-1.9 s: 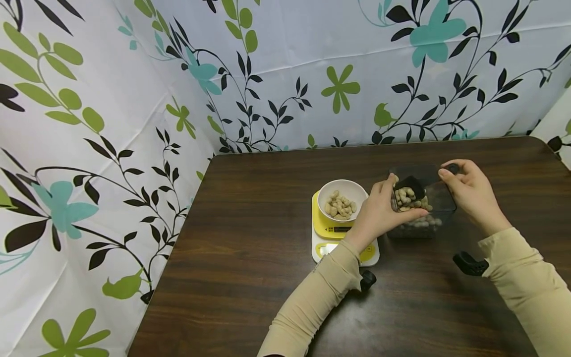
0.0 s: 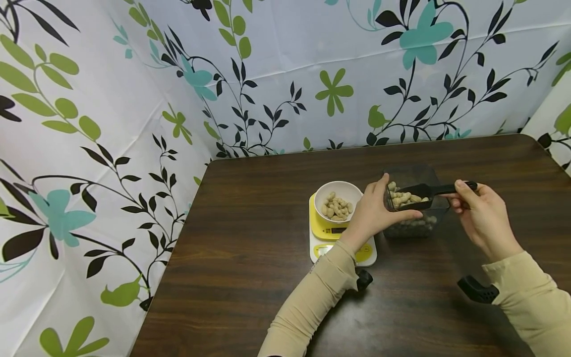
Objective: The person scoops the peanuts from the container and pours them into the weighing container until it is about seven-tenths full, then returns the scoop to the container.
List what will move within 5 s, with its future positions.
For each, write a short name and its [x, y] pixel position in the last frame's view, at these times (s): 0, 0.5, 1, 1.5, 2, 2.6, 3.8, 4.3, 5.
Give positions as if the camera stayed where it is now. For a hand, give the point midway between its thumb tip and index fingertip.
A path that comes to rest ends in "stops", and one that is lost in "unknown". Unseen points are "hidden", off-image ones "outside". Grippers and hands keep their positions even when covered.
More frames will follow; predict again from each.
black plastic scoop: [426, 191] [431, 191] [430, 190] [431, 191] [431, 189] [421, 173] [370, 175] stops
left hand: [397, 191] [397, 190] [397, 190] [397, 190] [397, 190] [383, 181] [330, 196] stops
right hand: [450, 185] [459, 187] [455, 187] [456, 185] [457, 183] [449, 167] [393, 164] [387, 163] [387, 160]

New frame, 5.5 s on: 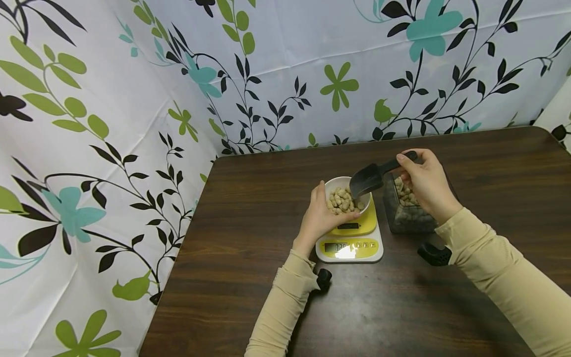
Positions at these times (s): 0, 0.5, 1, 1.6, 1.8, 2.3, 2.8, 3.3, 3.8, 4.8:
black plastic scoop: [375, 176] [378, 167] [414, 157] [440, 165] [440, 169] [429, 176] [432, 179] [430, 185] [430, 183] [424, 184]
left hand: [335, 195] [332, 185] [348, 172] [394, 178] [402, 180] stops
right hand: [394, 155] [402, 146] [444, 132] [464, 140] [458, 144] [447, 150] [437, 150] [433, 157] [433, 152] [425, 161]

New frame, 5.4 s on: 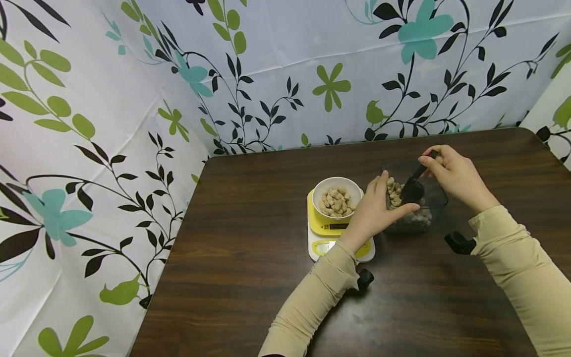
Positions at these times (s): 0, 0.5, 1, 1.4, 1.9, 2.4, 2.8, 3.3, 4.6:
black plastic scoop: [414, 185] [411, 186] [411, 186] [408, 186] [410, 184] [417, 184] [420, 184] [423, 186] [434, 184]
right hand: [418, 157] [416, 165] [419, 166] [421, 164] [425, 164] [440, 166] [444, 168] [453, 175] [468, 177]

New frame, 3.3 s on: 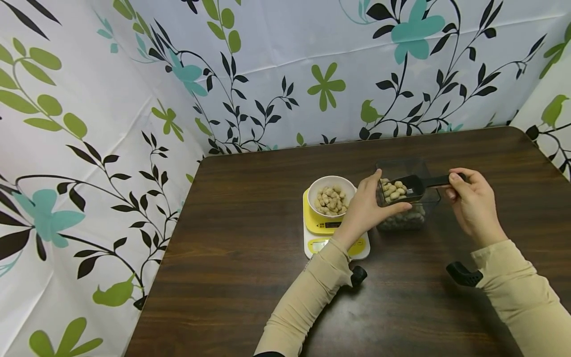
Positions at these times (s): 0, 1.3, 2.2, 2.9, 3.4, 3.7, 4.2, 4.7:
black plastic scoop: [417, 184] [427, 182] [423, 172] [383, 161] [365, 165] [361, 169] [358, 173] [356, 175]
right hand: [445, 173] [460, 175] [455, 161] [410, 148] [391, 151] [386, 154] [379, 157] [374, 157]

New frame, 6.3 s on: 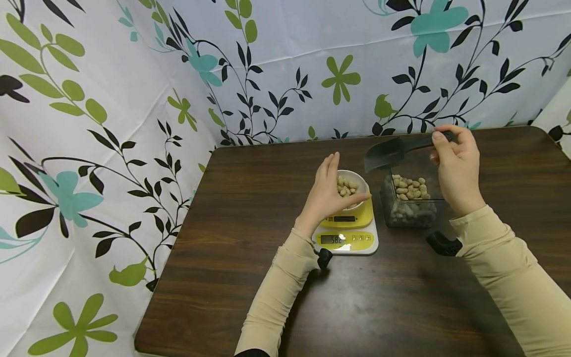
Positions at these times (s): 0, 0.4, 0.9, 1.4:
black plastic scoop: [399, 149] [431, 147] [431, 164] [423, 176]
left hand: [348, 172] [380, 169] [403, 177] [401, 183]
right hand: [430, 132] [467, 128] [462, 143] [447, 155]

